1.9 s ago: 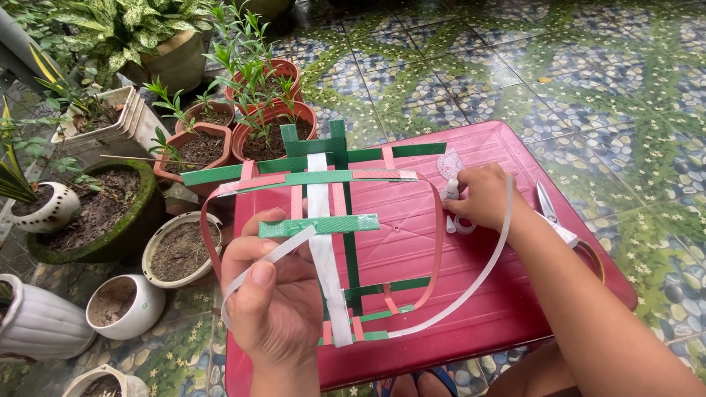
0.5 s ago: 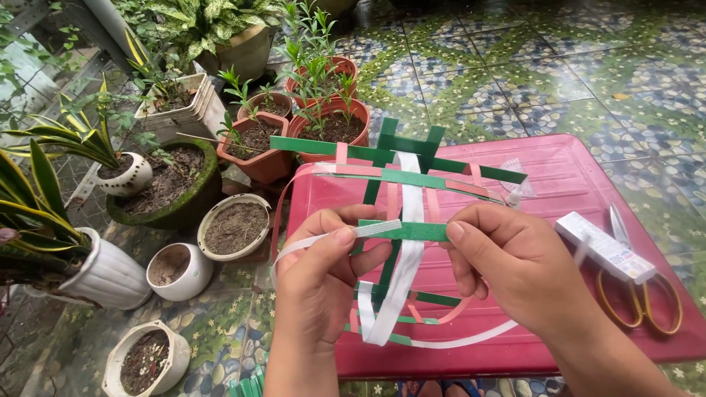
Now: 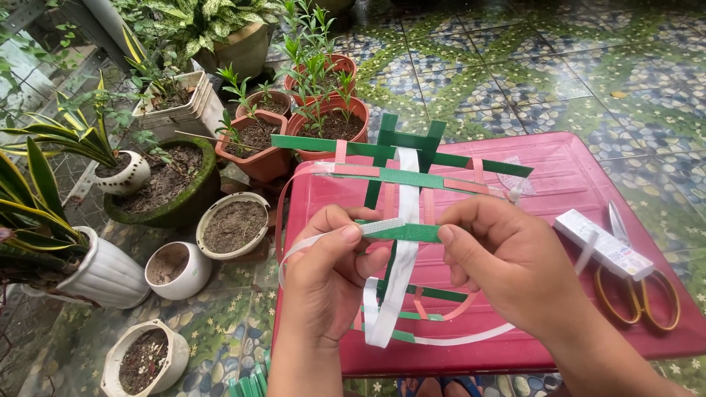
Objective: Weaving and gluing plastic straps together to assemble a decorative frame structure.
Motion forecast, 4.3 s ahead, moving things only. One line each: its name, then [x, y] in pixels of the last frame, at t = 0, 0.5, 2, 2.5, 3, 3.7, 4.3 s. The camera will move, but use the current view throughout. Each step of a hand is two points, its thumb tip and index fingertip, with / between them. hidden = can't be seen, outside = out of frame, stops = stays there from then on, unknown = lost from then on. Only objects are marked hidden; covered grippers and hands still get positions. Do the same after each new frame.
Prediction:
woven green, pink and white plastic strap frame: [404, 232] [411, 240] [409, 244] [404, 256] [412, 252] [413, 256] [419, 258]
left hand: [356, 229]/[355, 237] [361, 233]/[359, 238] [354, 223]/[372, 216] [359, 219]/[380, 217] [360, 218]/[380, 220] [364, 226]/[373, 225] [364, 236]/[374, 238]
right hand: [445, 232]/[439, 229] [427, 250]/[426, 210] [435, 244]/[429, 236] [428, 245]/[421, 240] [431, 269]/[446, 239] [427, 282]/[442, 221] [427, 282]/[432, 238]

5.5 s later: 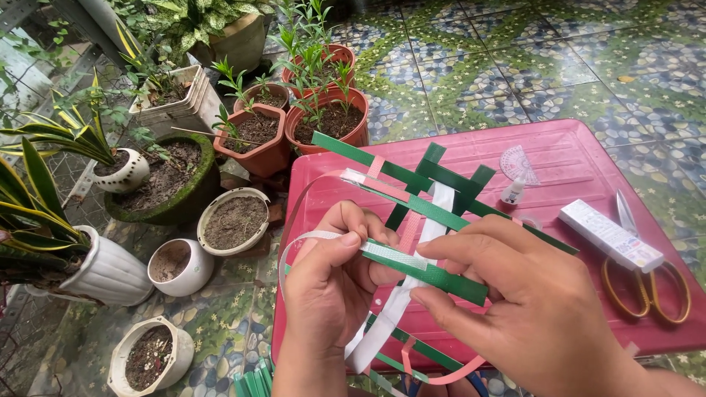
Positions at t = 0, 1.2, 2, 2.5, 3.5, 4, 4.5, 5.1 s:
left hand: [357, 236]/[363, 237] [356, 239]/[360, 240] [355, 240]/[359, 238] [360, 237]/[365, 237] [380, 240]/[375, 231] [382, 240]/[377, 228] stops
right hand: [417, 286]/[426, 255] [413, 293]/[420, 278] [413, 293]/[418, 283] [415, 290]/[417, 282] [423, 283]/[419, 275] [421, 280]/[419, 273] [423, 282]/[412, 267] [427, 282]/[408, 262]

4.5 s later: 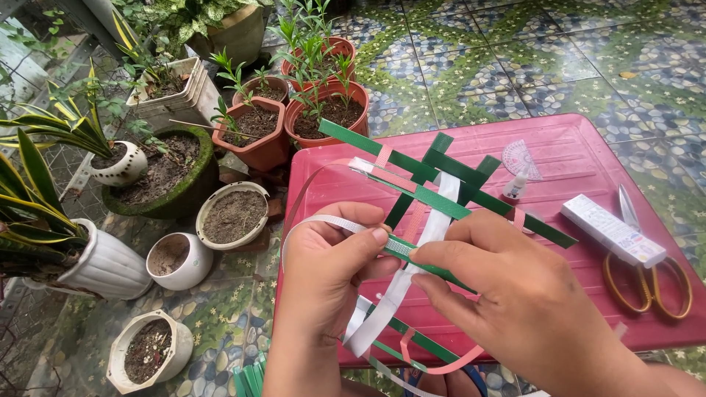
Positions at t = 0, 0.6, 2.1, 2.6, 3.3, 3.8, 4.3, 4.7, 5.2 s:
woven green, pink and white plastic strap frame: [410, 251] [407, 250] [407, 251] [406, 251] [408, 250] [413, 242] [424, 245] stops
right hand: [426, 275]/[415, 260] [430, 275]/[411, 255] [433, 269]/[420, 244] [438, 254]/[435, 266] [429, 249]/[428, 258] [441, 255]/[411, 231] [434, 244]/[411, 218] [426, 249]/[410, 220] [426, 248]/[423, 262]

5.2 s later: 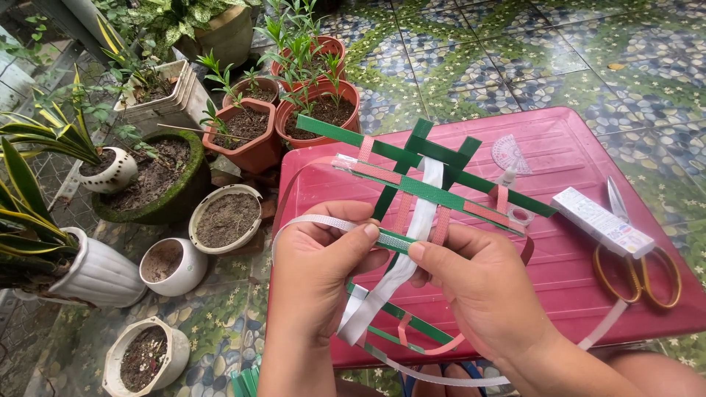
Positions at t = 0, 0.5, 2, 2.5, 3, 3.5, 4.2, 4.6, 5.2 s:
left hand: [376, 228]/[370, 213] [366, 225]/[373, 235] [378, 225]/[379, 241] [382, 225]/[381, 240] [388, 231]/[385, 253] [391, 237]/[396, 247] [383, 237]/[374, 261] [387, 236]/[379, 257] [393, 237]/[384, 257]
right hand: [412, 247]/[410, 262] [417, 243]/[419, 259] [419, 240]/[407, 243] [419, 239]/[408, 246] [415, 241]/[415, 250] [416, 239]/[415, 246] [405, 244]/[404, 240] [411, 242]/[414, 244] [416, 234]/[417, 239]

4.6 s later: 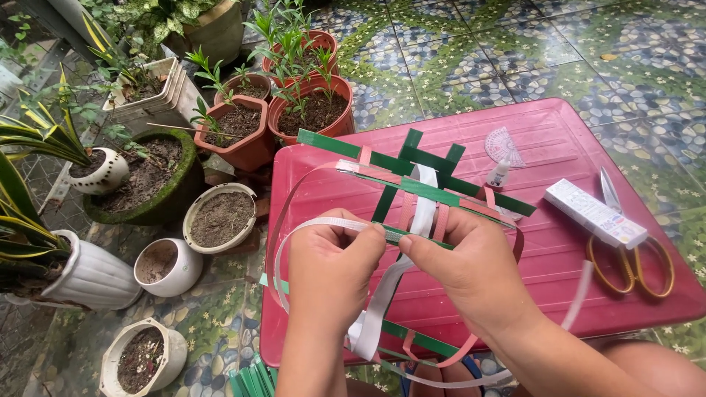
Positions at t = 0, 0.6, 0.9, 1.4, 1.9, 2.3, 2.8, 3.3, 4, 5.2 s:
left hand: [378, 232]/[370, 253] [383, 232]/[375, 253] [375, 226]/[365, 252] [380, 228]/[371, 247] [395, 234]/[387, 252] [394, 232]/[387, 255] [401, 239]/[396, 255] stops
right hand: [402, 237]/[405, 240] [407, 229]/[409, 234] [416, 231]/[412, 240] [407, 236]/[411, 243] stops

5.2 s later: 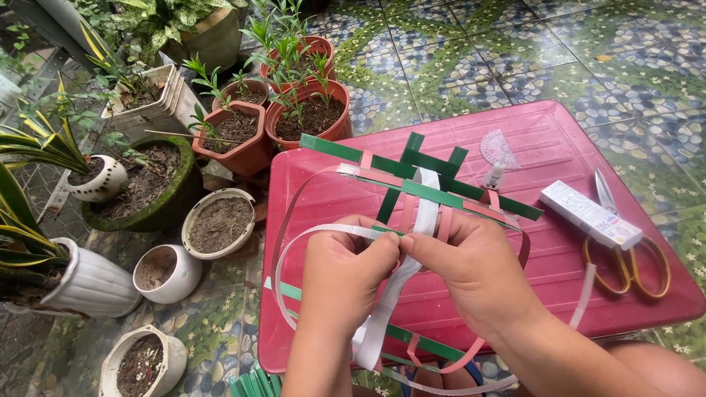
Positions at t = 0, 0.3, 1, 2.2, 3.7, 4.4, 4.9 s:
woven green, pink and white plastic strap frame: [405, 237] [406, 236] [410, 234] [410, 234] [404, 236] [398, 251] [402, 251]
left hand: [392, 243]/[389, 256] [391, 241]/[382, 258] [401, 241]/[386, 267] [400, 236]/[393, 267] [375, 224]/[379, 250] [369, 232]/[379, 234] [354, 227]/[370, 237]
right hand: [402, 237]/[395, 239] [403, 237]/[399, 241] [407, 235]/[400, 239] [407, 236]/[399, 240] [405, 232]/[405, 240] [398, 245]/[394, 250] [450, 212]/[444, 264]

